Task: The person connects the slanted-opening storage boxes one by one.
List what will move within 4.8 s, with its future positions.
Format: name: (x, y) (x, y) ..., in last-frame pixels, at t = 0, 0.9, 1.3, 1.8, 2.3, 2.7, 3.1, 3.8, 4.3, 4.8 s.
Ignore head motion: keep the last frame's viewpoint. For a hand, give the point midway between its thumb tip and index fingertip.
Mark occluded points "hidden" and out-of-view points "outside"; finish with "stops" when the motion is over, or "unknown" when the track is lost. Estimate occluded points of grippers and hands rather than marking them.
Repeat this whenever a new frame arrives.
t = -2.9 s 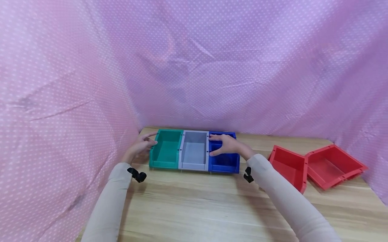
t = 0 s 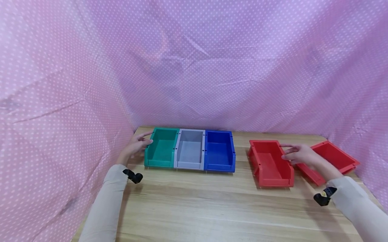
red storage box: (271, 163) (267, 162) (266, 161) (265, 158) (264, 154) (260, 147) (256, 143) (254, 143) stops
right hand: (283, 152) (279, 149) (277, 148) (276, 145) (275, 140) (271, 135) (268, 132) (265, 132) stops

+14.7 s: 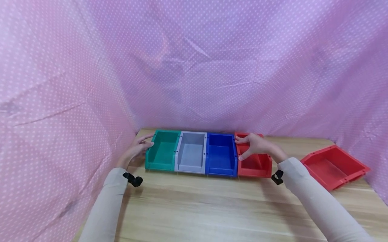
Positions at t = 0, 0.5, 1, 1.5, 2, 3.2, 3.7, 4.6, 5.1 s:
red storage box: (253, 156) (253, 156) (253, 157) (253, 158) (253, 158) (243, 159) (243, 157) stops
connected green, gray and blue storage boxes: (192, 153) (192, 153) (192, 153) (192, 153) (191, 153) (182, 153) stops
left hand: (151, 139) (151, 139) (151, 139) (151, 139) (150, 140) (142, 139) stops
right hand: (236, 150) (235, 151) (236, 152) (235, 152) (234, 153) (225, 154) (231, 150) (334, 154) (356, 166)

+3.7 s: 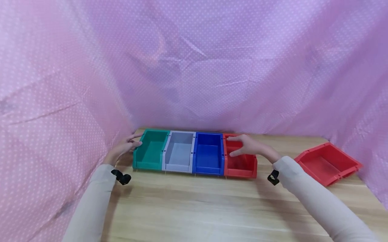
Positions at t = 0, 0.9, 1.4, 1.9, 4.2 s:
red storage box: (327, 164) (327, 164) (322, 162) (316, 160) hidden
right hand: (228, 148) (330, 152) (351, 164) (341, 160) unknown

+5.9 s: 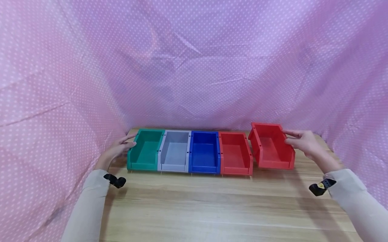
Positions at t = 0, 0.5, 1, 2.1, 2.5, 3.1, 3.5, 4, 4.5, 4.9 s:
right hand: (285, 136) (283, 137) (283, 135) (281, 139) (283, 135) (266, 130) (258, 140) (255, 143) stops

